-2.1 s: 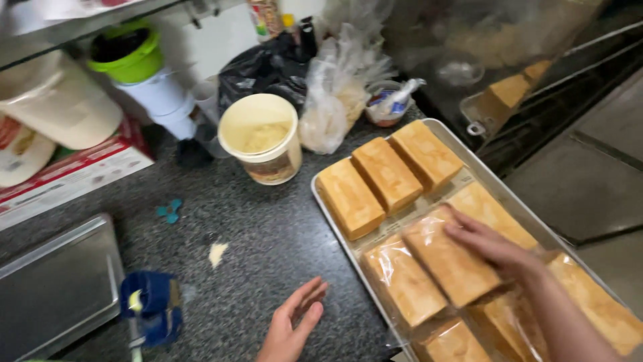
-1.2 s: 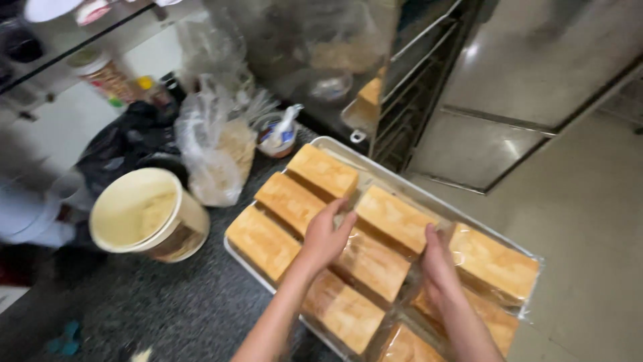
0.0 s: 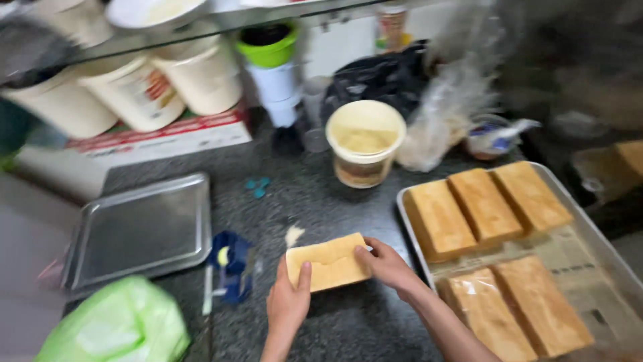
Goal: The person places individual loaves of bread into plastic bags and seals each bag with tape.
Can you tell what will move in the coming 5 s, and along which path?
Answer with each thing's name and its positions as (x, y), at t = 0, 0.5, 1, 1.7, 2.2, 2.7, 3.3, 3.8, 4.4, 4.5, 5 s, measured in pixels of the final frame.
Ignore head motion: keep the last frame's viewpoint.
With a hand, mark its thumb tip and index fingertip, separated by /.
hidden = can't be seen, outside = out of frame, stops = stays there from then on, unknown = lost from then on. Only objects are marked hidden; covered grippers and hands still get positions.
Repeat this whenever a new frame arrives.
golden bread loaf: (328, 262) (316, 280) (315, 280) (321, 273) stops
green plastic bag: (119, 324) (119, 324) (119, 324) (119, 324) (119, 324) outside outside outside stops
left hand: (308, 265)/(287, 254) (291, 297)/(281, 286) (295, 301)/(280, 289) (319, 308)/(308, 276) outside/(153, 353) (132, 359)/outside outside outside outside/(186, 351) (198, 354)/(204, 347) (260, 349)/(282, 346)
right hand: (360, 248)/(355, 240) (343, 263)/(344, 248) (343, 261)/(347, 244) (352, 265)/(344, 272) (334, 234)/(329, 241) (193, 352)/(185, 352) outside/(185, 361) outside/(107, 330) (232, 336)/(240, 334) (254, 325)/(259, 323) (309, 287)/(289, 277)

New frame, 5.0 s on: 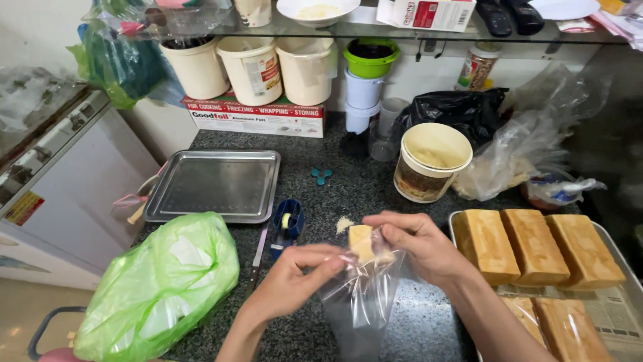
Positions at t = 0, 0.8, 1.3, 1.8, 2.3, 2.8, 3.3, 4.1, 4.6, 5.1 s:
clear plastic bag: (362, 292) (387, 271) (372, 280) (374, 257) (367, 260) (374, 240) (370, 250) (369, 249) (368, 248) (365, 259)
left hand: (341, 262)/(354, 269) (334, 221)/(347, 241) (348, 256)/(349, 258) (350, 236)/(353, 236) (324, 257)/(347, 282) (317, 201)/(353, 206) (338, 257)/(350, 244) (332, 248)/(337, 234) (333, 250)/(339, 236) (338, 268)/(348, 261)
right hand: (381, 235)/(364, 226) (416, 216)/(419, 229) (400, 241)/(405, 254) (383, 233)/(379, 237) (379, 255)/(381, 258) (394, 260)/(391, 258) (411, 248)/(385, 237) (423, 238)/(396, 225) (416, 236)/(389, 225) (395, 252)/(373, 252)

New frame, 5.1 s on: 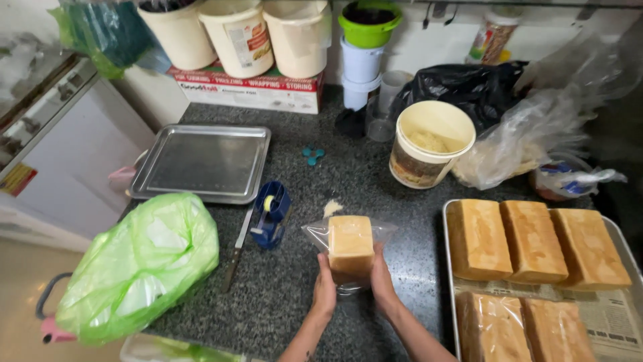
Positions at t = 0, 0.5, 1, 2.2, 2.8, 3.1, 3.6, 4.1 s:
golden bread loaf: (351, 248) (290, 311) outside (327, 280) (331, 273) (335, 256) (342, 273) (342, 264)
clear plastic bag: (350, 248) (289, 318) outside (327, 261) (333, 253) (336, 239) (344, 255) (343, 248)
left hand: (319, 257)/(333, 250) (253, 335)/(249, 333) outside (279, 239)/(278, 236) (310, 233)/(306, 235) (309, 220)/(308, 219) (320, 234)/(311, 210) (309, 229)/(312, 201)
right hand: (380, 244)/(359, 241) (322, 294)/(310, 287) (268, 334)/(254, 325) (370, 241)/(371, 239) (361, 234)/(358, 219) (372, 224)/(364, 205) (375, 232)/(380, 215) (382, 227)/(378, 204)

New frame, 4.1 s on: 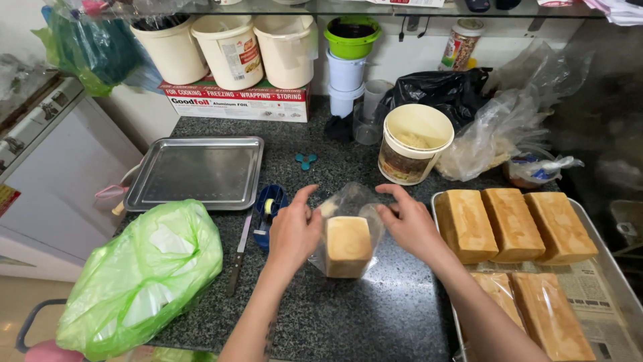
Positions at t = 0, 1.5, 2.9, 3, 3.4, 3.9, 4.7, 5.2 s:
clear plastic bag: (348, 231) (346, 226) (347, 234) (348, 233) (343, 247) stops
left hand: (318, 213)/(317, 190) (361, 257)/(354, 232) (345, 266)/(356, 254) (341, 250)/(355, 243) (360, 212)/(364, 214) (363, 219)/(358, 192) (353, 207)/(351, 208) (351, 222)/(356, 215)
right hand: (382, 209)/(376, 189) (360, 242)/(365, 237) (355, 258)/(350, 241) (354, 260)/(350, 242) (350, 258)/(346, 244) (346, 259)/(343, 242) (343, 263)/(345, 240) (339, 267)/(344, 241)

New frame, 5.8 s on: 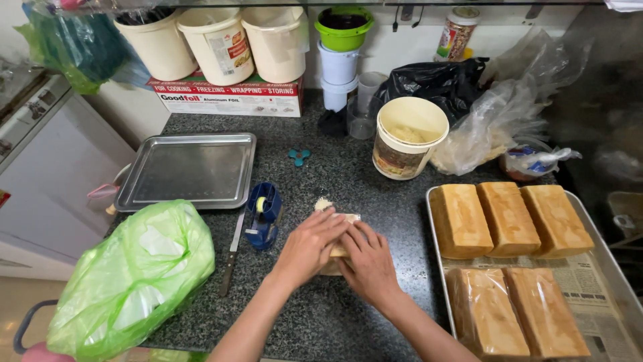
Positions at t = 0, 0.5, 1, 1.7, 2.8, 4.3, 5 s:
golden bread loaf: (339, 244) (342, 242) (331, 243) (315, 233) (311, 239) stops
clear plastic bag: (339, 242) (341, 239) (331, 240) (315, 230) (310, 237) stops
left hand: (339, 239)/(349, 221) (341, 248)/(353, 229) (308, 252)/(335, 233) (302, 255)/(312, 232) (257, 223)/(257, 228) (277, 243)/(283, 246) (304, 233)/(300, 246)
right hand: (339, 260)/(339, 235) (341, 261)/(352, 232) (330, 262)/(334, 227) (312, 262)/(311, 223) (311, 264)/(304, 227) stops

